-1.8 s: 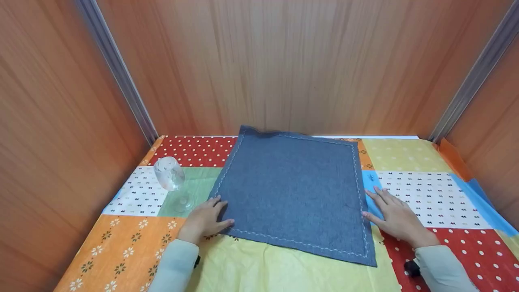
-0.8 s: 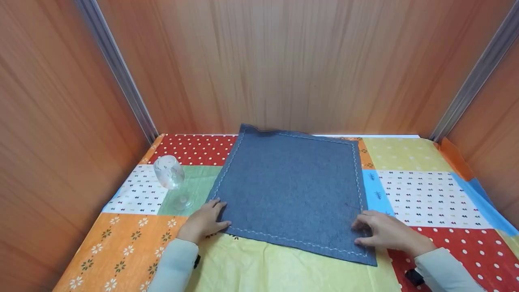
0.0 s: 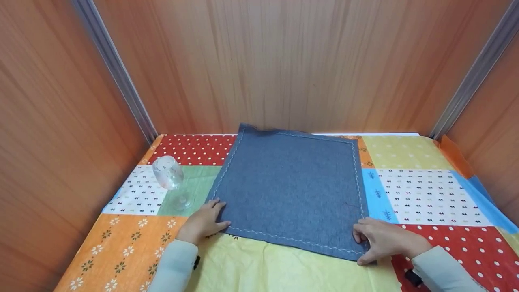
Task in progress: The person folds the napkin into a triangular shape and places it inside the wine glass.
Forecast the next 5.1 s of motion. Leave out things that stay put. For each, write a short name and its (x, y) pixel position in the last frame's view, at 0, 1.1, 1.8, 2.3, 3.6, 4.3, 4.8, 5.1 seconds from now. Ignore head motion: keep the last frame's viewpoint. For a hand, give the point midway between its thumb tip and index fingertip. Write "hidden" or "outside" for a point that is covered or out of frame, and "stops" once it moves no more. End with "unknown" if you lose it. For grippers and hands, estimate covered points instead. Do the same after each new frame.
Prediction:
right hand: (355, 253) (351, 210) (331, 181) (309, 180) (303, 178) (334, 174) (334, 177) (334, 179)

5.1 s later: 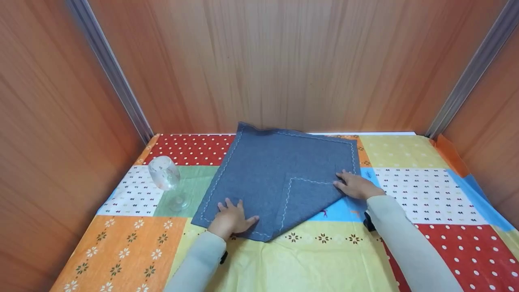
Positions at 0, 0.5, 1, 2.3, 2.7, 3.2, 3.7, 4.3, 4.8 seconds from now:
blue-gray stitched cloth napkin: (283, 180) (286, 179) (289, 181) (291, 183) (291, 183) (292, 184) (294, 188) (293, 196) (293, 199)
left hand: (245, 209) (243, 202) (239, 196) unknown
right hand: (332, 178) (336, 187) (339, 200) (347, 184) (347, 186) (347, 197) (349, 209) (350, 219) (350, 221)

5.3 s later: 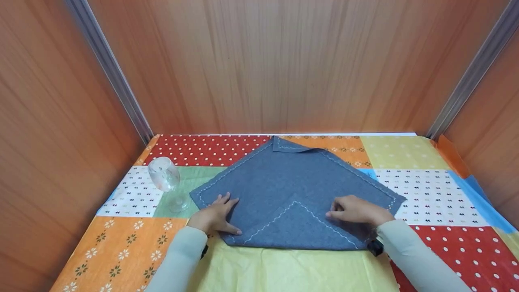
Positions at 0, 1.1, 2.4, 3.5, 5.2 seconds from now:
blue-gray stitched cloth napkin: (294, 200) (293, 200) (292, 190) (292, 189) (299, 194)
left hand: (236, 216) (215, 200) (212, 204) (212, 204) (218, 209)
right hand: (327, 215) (312, 212) (304, 172) (313, 182) (395, 199)

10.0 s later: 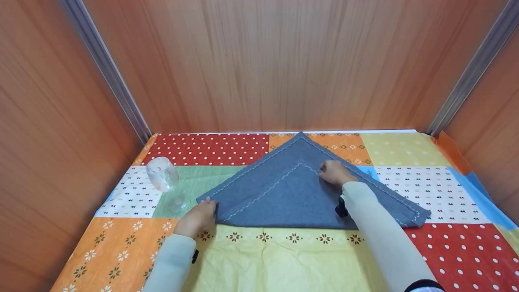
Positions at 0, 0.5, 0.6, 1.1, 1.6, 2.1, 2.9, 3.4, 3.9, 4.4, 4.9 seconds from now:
blue-gray stitched cloth napkin: (302, 192) (302, 192) (302, 190) (302, 189) (303, 189) (302, 189) (302, 195) (302, 201) (304, 206) stops
left hand: (211, 208) (210, 211) (210, 210) (211, 210) (212, 209) (210, 208) (207, 216) (204, 223) (206, 227) (203, 225) (208, 213)
right hand: (316, 172) (326, 176) (325, 173) (326, 172) (342, 180) (345, 182) (348, 187) (350, 191) (353, 196) (356, 197) (357, 197)

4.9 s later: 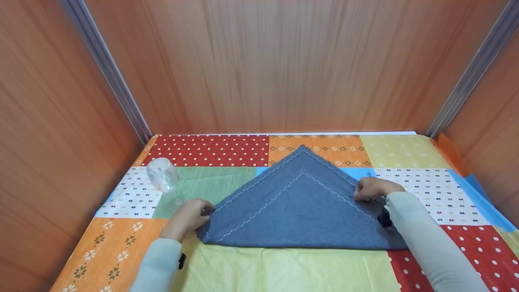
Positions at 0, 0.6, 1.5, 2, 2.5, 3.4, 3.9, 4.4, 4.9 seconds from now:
blue-gray stitched cloth napkin: (303, 208) (303, 209) (304, 205) (303, 202) (304, 202) (304, 196) stops
right hand: (357, 198) (338, 188) (316, 169) (324, 172) (323, 172) (325, 156) (328, 165) (333, 163) (337, 171)

